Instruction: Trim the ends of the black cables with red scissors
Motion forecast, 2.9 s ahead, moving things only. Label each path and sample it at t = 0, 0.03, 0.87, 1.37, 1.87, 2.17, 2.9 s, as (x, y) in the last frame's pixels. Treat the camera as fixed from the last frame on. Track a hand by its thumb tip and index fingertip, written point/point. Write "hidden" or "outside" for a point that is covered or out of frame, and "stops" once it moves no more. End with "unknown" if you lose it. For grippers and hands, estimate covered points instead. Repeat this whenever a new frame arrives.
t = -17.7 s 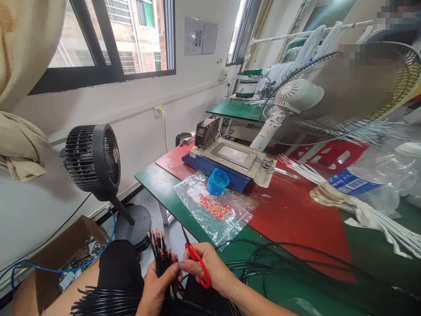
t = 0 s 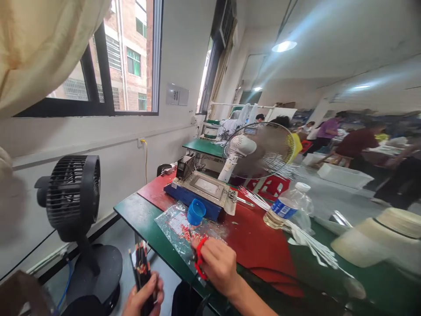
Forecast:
red-handled scissors: (199, 254) (196, 263) (178, 309) (176, 312) (178, 310) (178, 310) (174, 306)
bundle of black cables: (145, 277) (145, 277) (135, 297) (136, 299) (136, 301) (137, 302) hidden
single black cable: (253, 269) (251, 270) outside outside outside outside hidden
right hand: (198, 247)/(195, 248) (195, 257)/(190, 255) (175, 304)/(179, 305) (176, 300)/(179, 305) (180, 294)/(181, 303) (182, 293)/(182, 303) (177, 292)/(178, 301)

